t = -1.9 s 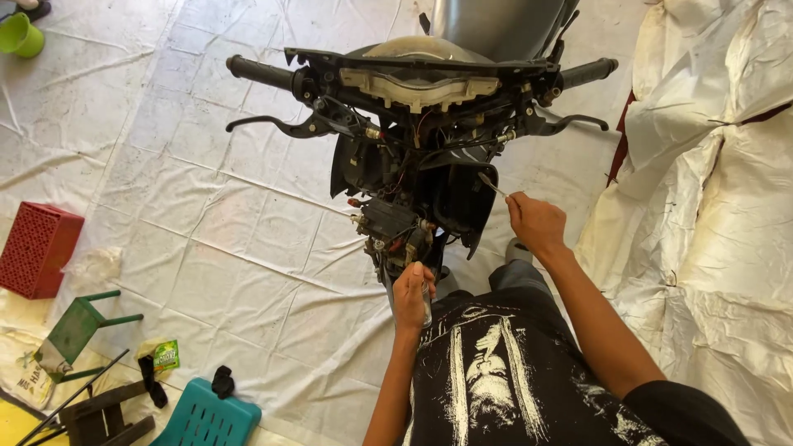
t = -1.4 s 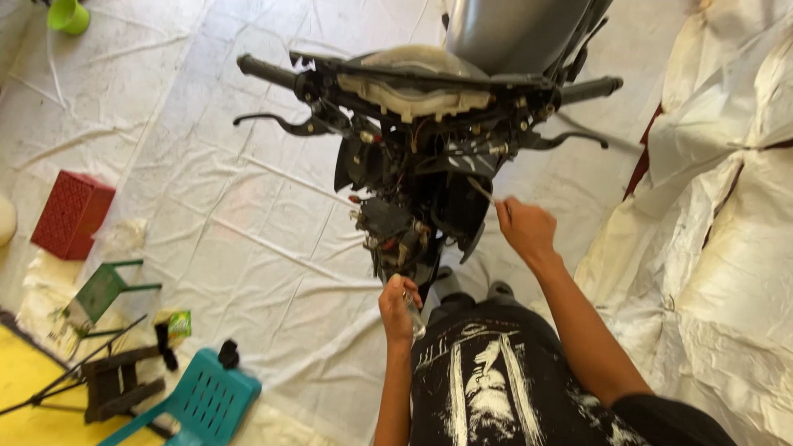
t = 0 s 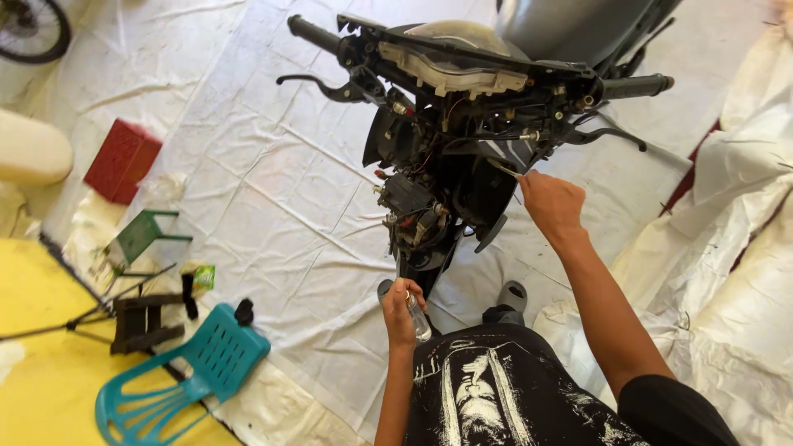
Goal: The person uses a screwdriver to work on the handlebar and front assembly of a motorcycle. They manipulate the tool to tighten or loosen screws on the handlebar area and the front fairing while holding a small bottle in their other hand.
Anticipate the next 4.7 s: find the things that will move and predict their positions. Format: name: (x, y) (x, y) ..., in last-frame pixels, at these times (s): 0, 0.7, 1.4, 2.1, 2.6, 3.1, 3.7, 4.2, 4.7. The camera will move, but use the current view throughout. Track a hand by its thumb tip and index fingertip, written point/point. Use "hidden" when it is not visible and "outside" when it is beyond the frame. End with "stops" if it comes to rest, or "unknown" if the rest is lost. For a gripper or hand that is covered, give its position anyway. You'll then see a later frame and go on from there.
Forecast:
thin brush-like hand tool: (508, 171) (557, 201) (536, 220) (513, 241) (495, 254) (488, 242) (490, 251) (493, 243) (487, 243)
small clear spray bottle: (418, 317) (353, 308) (378, 305) (387, 283) (388, 296) stops
left hand: (399, 281)/(419, 293) (355, 275)/(365, 296) (370, 262)/(387, 280) (392, 244)/(404, 263) (391, 256)/(402, 275) (384, 256)/(397, 273) (394, 263)/(403, 279) stops
right hand: (526, 175)/(537, 191) (571, 209)/(579, 226) (534, 232)/(528, 245) (522, 255)/(524, 268) (484, 268)/(484, 278) (491, 259)/(489, 270) (495, 261)/(499, 277) (496, 257)/(498, 271) (494, 258)/(492, 272)

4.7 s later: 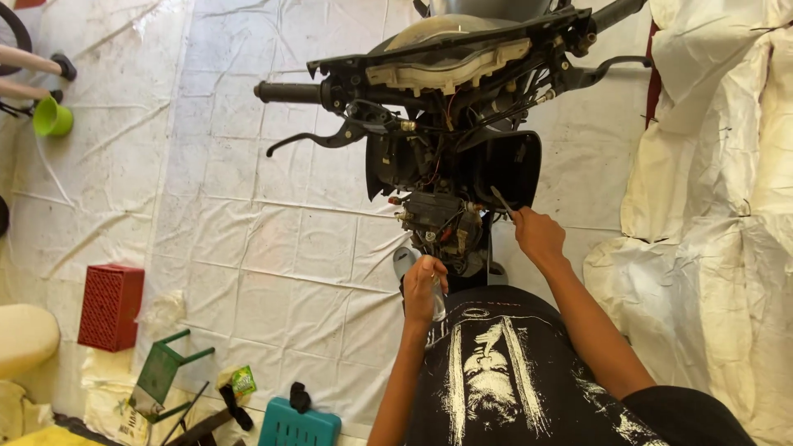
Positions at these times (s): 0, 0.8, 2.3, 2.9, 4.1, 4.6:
small clear spray bottle: (437, 299) (439, 300) (435, 309) (437, 308) (437, 316) (436, 319)
left hand: (428, 258)/(445, 273) (412, 262)/(437, 271) (405, 271)/(430, 281) (415, 272)/(438, 282) (413, 279)/(436, 289) (411, 282)/(434, 290)
right hand: (519, 213)/(523, 227) (520, 220)/(524, 234) (506, 230)/(505, 243) (507, 219)/(498, 224) (510, 219)/(498, 228) (506, 220)/(498, 236)

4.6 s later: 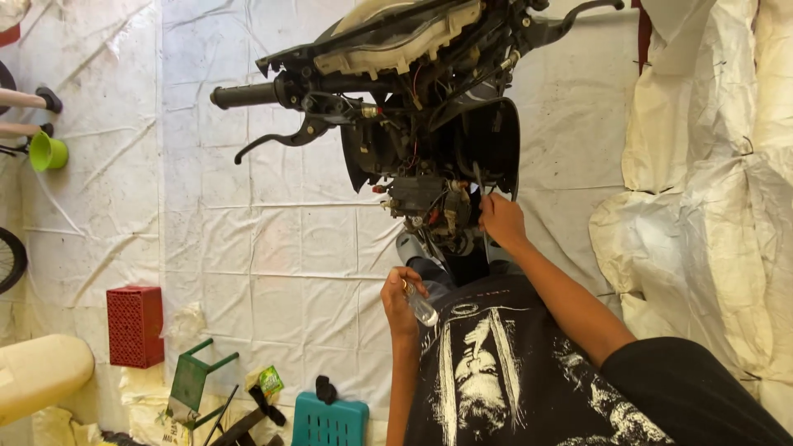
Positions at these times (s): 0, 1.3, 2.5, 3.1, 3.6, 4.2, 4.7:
thin brush-like hand tool: (480, 182) (463, 192) (468, 169) (493, 135) (478, 183) (481, 131) (471, 171)
small clear spray bottle: (420, 306) (419, 301) (389, 290) (383, 297) (384, 302) (408, 309) (413, 305)
left hand: (390, 272)/(417, 276) (398, 264)/(421, 272) (360, 263)/(388, 265) (360, 269)/(385, 272) (359, 272)/(385, 275) (390, 276)/(411, 285) (397, 273)/(417, 281)
right hand: (487, 196)/(481, 213) (470, 202)/(478, 213) (483, 175)/(493, 185) (502, 148)/(519, 156) (488, 187)/(501, 196) (493, 143)/(506, 151) (482, 177)/(498, 186)

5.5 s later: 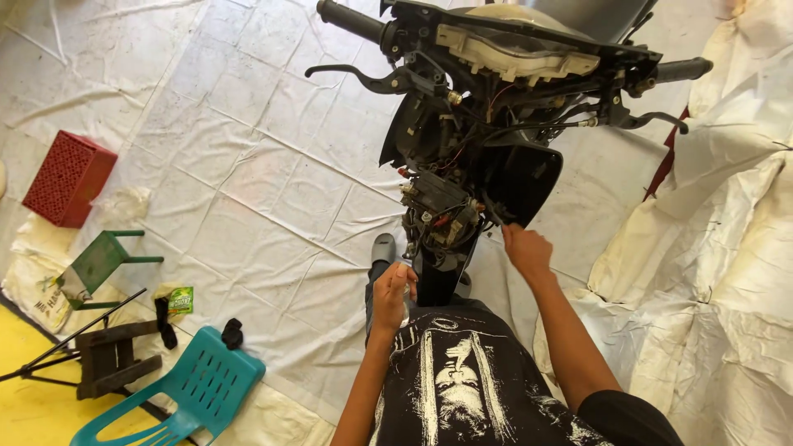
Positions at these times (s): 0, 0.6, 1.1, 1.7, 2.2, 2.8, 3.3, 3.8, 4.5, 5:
thin brush-like hand tool: (496, 216) (537, 194) (498, 220) (527, 293) (532, 319) (591, 113) (575, 105) (519, 123) (548, 139) (536, 147)
small clear spray bottle: (405, 297) (410, 292) (410, 284) (469, 146) (473, 161) (482, 223) (480, 256) (453, 229) (438, 235) (435, 242)
left hand: (403, 266)/(416, 283) (409, 254)/(420, 273) (403, 248)/(418, 266) (471, 140)/(466, 169) (475, 156)/(480, 171) (467, 190)/(481, 213) (463, 221)/(474, 237) (437, 198)/(456, 218) (430, 200)/(445, 222) (422, 208)/(441, 228)
right hand: (504, 228)/(513, 238) (545, 207)/(552, 221) (505, 229)/(512, 238) (530, 303)/(526, 316) (532, 335)/(523, 344) (598, 136)/(590, 140) (587, 119)/(583, 126) (525, 142)/(526, 141) (557, 146)/(560, 144) (542, 154)/(552, 152)

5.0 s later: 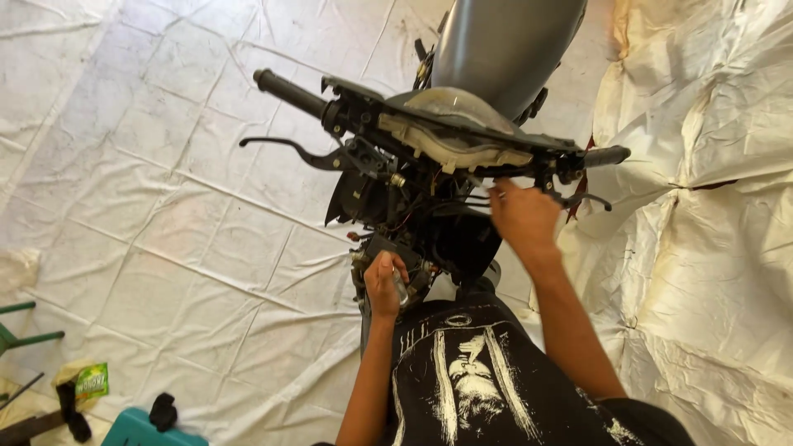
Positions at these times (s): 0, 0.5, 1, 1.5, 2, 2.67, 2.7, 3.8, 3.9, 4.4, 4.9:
thin brush-like hand tool: (486, 187) (499, 195) (524, 190) (529, 188) (523, 187) (529, 192) (524, 189) (526, 169) (529, 173) (554, 195) (533, 192)
left hand: (384, 254)/(404, 271) (394, 252)/(411, 270) (402, 251)/(417, 271) (401, 251)/(416, 269) (396, 252)/(413, 267) (395, 250)/(412, 267) (395, 250)/(412, 268) (394, 251)/(410, 267) (394, 251)/(410, 266) (395, 252)/(410, 269) (401, 248)/(414, 265)
right hand: (492, 194)/(500, 191) (509, 204)/(516, 211) (539, 199)/(543, 207) (547, 194)/(548, 202) (533, 194)/(537, 205) (540, 201)/(545, 214) (538, 196)/(543, 211) (554, 169)/(563, 177) (554, 178)/(565, 185) (574, 207)/(571, 216) (540, 217)/(534, 206)

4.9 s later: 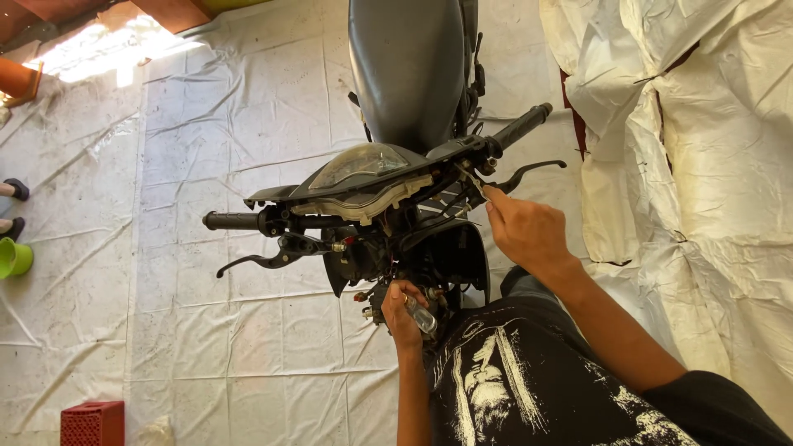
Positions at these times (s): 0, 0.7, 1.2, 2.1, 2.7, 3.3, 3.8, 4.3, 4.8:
thin brush-like hand tool: (477, 182) (471, 192) (463, 187) (464, 189) (467, 193) (466, 193) (465, 192) (470, 199) (477, 185)
small clear spray bottle: (420, 315) (419, 318) (419, 321) (424, 320) (422, 320) (424, 324) (422, 322) (423, 253) (435, 229)
left hand: (392, 286)/(416, 292) (389, 288)/(413, 294) (393, 288)/(417, 295) (400, 288)/(423, 297) (399, 287)/(422, 297) (399, 290)/(423, 299) (397, 289)/(421, 299) (421, 244)/(438, 263) (435, 218)/(452, 238)
right hand: (495, 203)/(487, 193) (486, 220)/(477, 197) (477, 212)/(468, 190) (479, 218)/(471, 195) (480, 220)/(472, 196) (474, 207)/(465, 184) (479, 218)/(471, 194) (487, 217)/(475, 197) (500, 199)/(484, 181)

